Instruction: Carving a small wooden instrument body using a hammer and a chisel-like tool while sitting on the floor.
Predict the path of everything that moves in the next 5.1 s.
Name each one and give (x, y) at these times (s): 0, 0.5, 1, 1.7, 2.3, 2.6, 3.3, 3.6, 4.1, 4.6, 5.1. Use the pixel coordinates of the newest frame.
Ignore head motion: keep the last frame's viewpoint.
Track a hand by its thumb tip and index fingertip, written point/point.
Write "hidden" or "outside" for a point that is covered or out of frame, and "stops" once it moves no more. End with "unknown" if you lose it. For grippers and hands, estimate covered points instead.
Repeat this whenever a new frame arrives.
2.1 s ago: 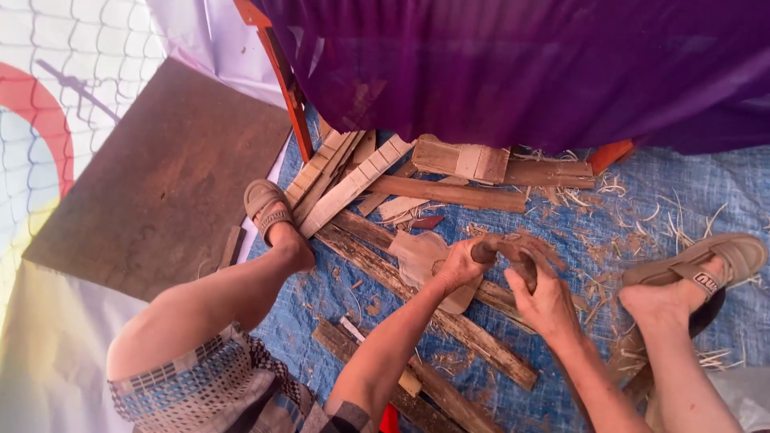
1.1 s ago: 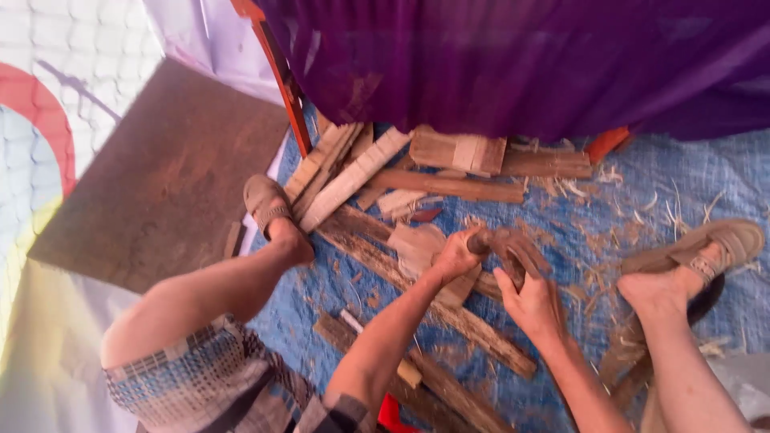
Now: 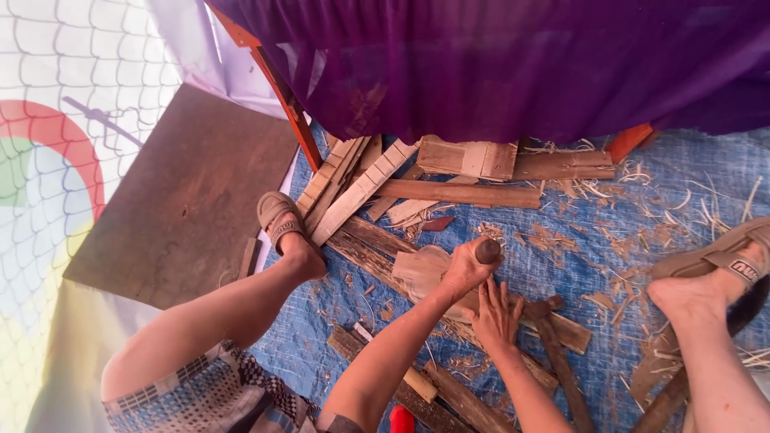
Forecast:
chisel with dark wooden handle: (481, 256) (495, 222) (504, 209) (503, 207) (480, 241) (480, 259) (494, 293) (520, 328) (493, 322) (502, 325) (498, 348)
left hand: (505, 260)/(495, 253) (506, 226)/(507, 226) (507, 215)/(507, 216) (507, 211)/(502, 215) (507, 247)/(499, 225) (488, 267)/(494, 243) (441, 269)/(432, 244) stops
right hand: (469, 310)/(483, 278) (463, 301)/(481, 277) (463, 307)/(480, 279) (467, 312)/(481, 281) (481, 291)/(497, 264) (485, 248)/(481, 237) (508, 298)/(526, 295) (538, 350)/(547, 338) (503, 338)/(519, 336) (513, 343)/(532, 337) (510, 392)/(511, 386)

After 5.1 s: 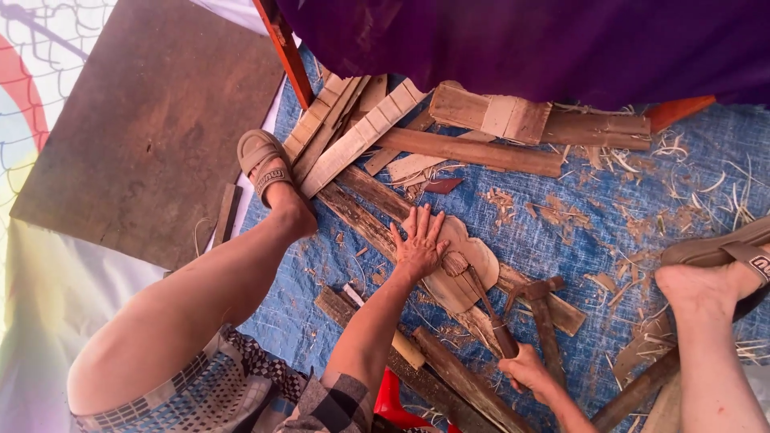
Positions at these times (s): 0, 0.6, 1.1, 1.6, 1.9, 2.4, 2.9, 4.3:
chisel with dark wooden handle: (497, 325) (510, 302) (512, 321) (488, 347) (500, 335) (528, 302) (510, 288) (491, 316)
right hand: (505, 368)/(506, 363) (532, 319)/(538, 306) (527, 352)/(532, 347) (490, 369)/(496, 355) (530, 353)/(531, 336) (558, 332)/(551, 315) (546, 297)/(539, 299) (513, 361)/(516, 338)

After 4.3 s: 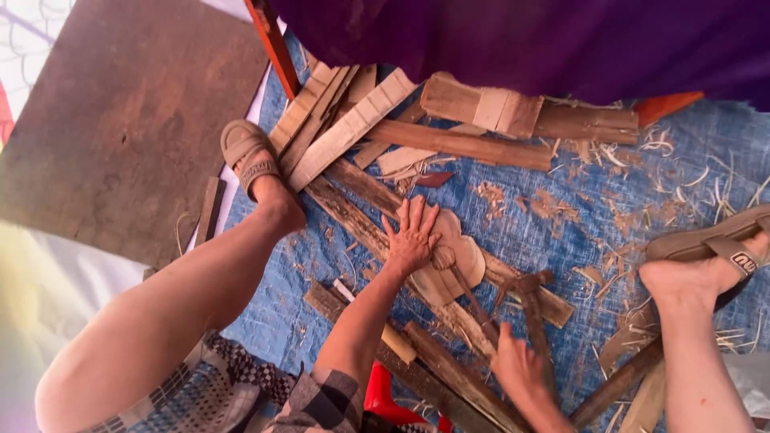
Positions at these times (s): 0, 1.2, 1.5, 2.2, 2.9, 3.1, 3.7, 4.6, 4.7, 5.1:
chisel with dark wooden handle: (480, 316) (509, 317) (564, 278) (594, 280) stops
guitar-shaped wooden body: (439, 255) (444, 250) (440, 249) (439, 244) (452, 253) (459, 247) (476, 252) (425, 235) (422, 237) (431, 247)
left hand: (438, 235)/(434, 208) (439, 229)/(432, 203) (455, 248)/(432, 211) (452, 260)/(436, 217) (427, 213)/(412, 202) (425, 199)/(416, 194) (412, 194)/(416, 194) (417, 241)/(410, 234) (414, 243)/(406, 240) (415, 263)/(411, 281)
right hand: (503, 356)/(505, 333) (534, 334)/(529, 316) (550, 293)/(574, 293) (454, 277)/(470, 268) (552, 266)/(564, 252) (516, 256)/(528, 241) (527, 283)/(524, 260) (555, 282)/(571, 267) (561, 285)/(578, 268) (564, 286)/(578, 285)

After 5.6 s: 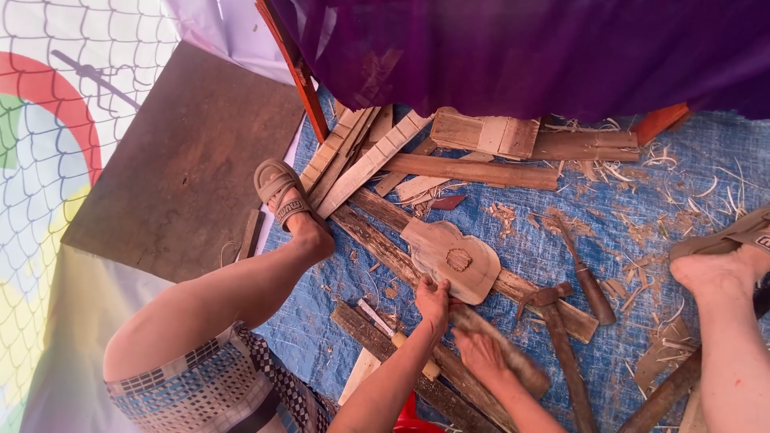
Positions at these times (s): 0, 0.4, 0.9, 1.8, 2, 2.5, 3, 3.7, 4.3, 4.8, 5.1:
claw hammer with wooden handle: (561, 346) (561, 346) (566, 337) (536, 379) (536, 379) (536, 379) (536, 379) (536, 379) (537, 374) (537, 376) (554, 360)
chisel with dark wooden handle: (581, 271) (581, 271) (581, 271) (599, 276) (602, 268) (543, 271) (531, 271) (504, 259) (489, 271) (492, 266) (483, 252)
long rough bark-edged plank: (443, 300) (444, 281) stops
left hand: (445, 282)/(436, 282) (442, 286)/(436, 290) (442, 290)/(439, 291) (447, 294)/(443, 290) (449, 293)/(445, 291) (449, 291)/(445, 289) (436, 264)/(426, 252) (523, 255)/(526, 208) (521, 252)/(514, 244) (520, 251)/(512, 243) (514, 237)/(506, 231)
right hand: (467, 336)/(459, 329) (486, 314)/(483, 309) (551, 328)/(559, 321) (607, 309)/(628, 299) (625, 289)/(635, 286) (589, 258)/(599, 249) (570, 252)/(581, 244) (538, 274)/(557, 251) (523, 371)/(530, 365) (524, 378)/(528, 367) (532, 339)/(538, 333)

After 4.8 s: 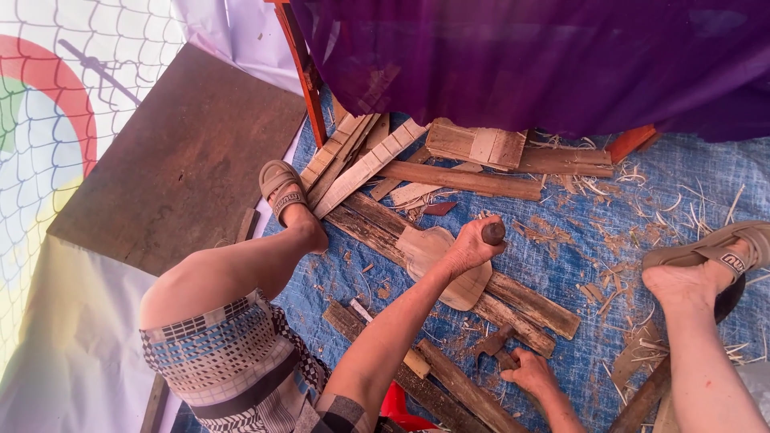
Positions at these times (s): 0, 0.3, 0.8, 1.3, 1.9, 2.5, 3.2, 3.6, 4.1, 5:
claw hammer with wooden handle: (517, 373) (534, 352) (567, 286) (545, 268) (538, 262) (552, 294) (495, 326) (479, 326) (481, 323) (520, 336)
chisel with dark wooden handle: (486, 237) (476, 230) (490, 234) (490, 235) (486, 237) (480, 243) (490, 234) (506, 221) (494, 235) (459, 242)
left hand: (504, 247)/(497, 239) (498, 235)/(491, 230) (513, 240)/(504, 232) (514, 243)/(508, 232) (511, 241)/(502, 231) (503, 245)/(498, 234) (504, 241)/(504, 235) (515, 227)/(519, 221) (510, 241)/(508, 231) (484, 236)/(471, 241)
right hand: (505, 375)/(509, 365) (513, 334)/(518, 330) (559, 234)/(547, 256) (647, 225)/(614, 220) (503, 220)/(511, 214) (524, 245)/(528, 233) (480, 313)/(489, 318) (463, 315)/(472, 309) (462, 313)/(478, 307) (498, 316)/(524, 318)

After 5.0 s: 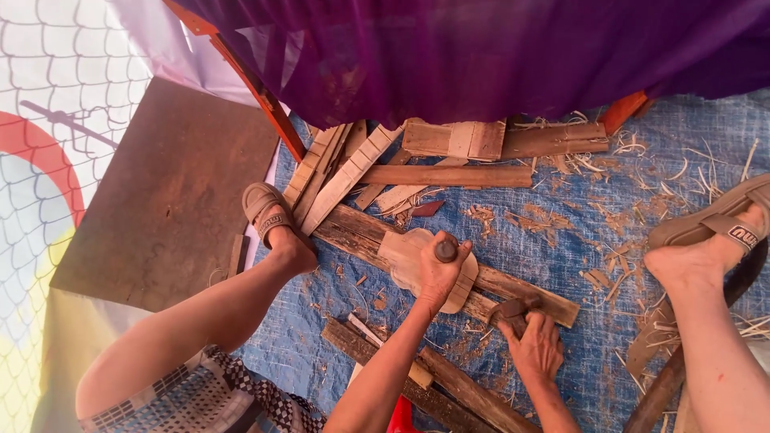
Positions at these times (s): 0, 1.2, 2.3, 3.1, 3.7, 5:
claw hammer with wooden handle: (527, 340) hidden hidden (521, 330) (481, 321) (514, 326)
chisel with dark wooden handle: (444, 254) (376, 225) (506, 332) (411, 255) (429, 260) (414, 236)
guitar-shaped wooden body: (426, 268) (419, 253) (432, 287) (417, 285) stops
left hand: (470, 245)/(457, 251) (384, 197)/(377, 208) (554, 324)/(543, 331) (437, 237)/(425, 248) (452, 250)/(440, 259) (434, 220)/(425, 226)
right hand: (503, 320)/(531, 319) (493, 266)/(507, 254) (744, 202)/(710, 193) (648, 246)/(631, 236) (467, 301)/(464, 300) (500, 317)/(508, 316)

